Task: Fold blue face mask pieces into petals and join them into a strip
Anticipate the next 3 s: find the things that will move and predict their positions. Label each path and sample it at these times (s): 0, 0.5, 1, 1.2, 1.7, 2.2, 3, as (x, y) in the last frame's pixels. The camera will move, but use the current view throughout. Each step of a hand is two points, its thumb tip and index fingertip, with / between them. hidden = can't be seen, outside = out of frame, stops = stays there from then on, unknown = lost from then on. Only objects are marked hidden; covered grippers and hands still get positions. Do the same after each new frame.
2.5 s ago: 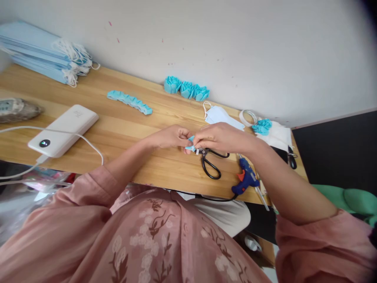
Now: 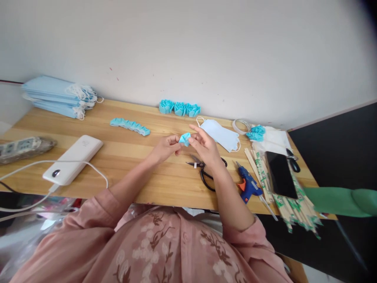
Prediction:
right hand: (188, 139)/(188, 125) (188, 140)/(188, 127) (187, 141)/(185, 131) (187, 141)/(186, 131) (187, 142)/(185, 132) (187, 142)/(185, 131) (192, 137)/(189, 129)

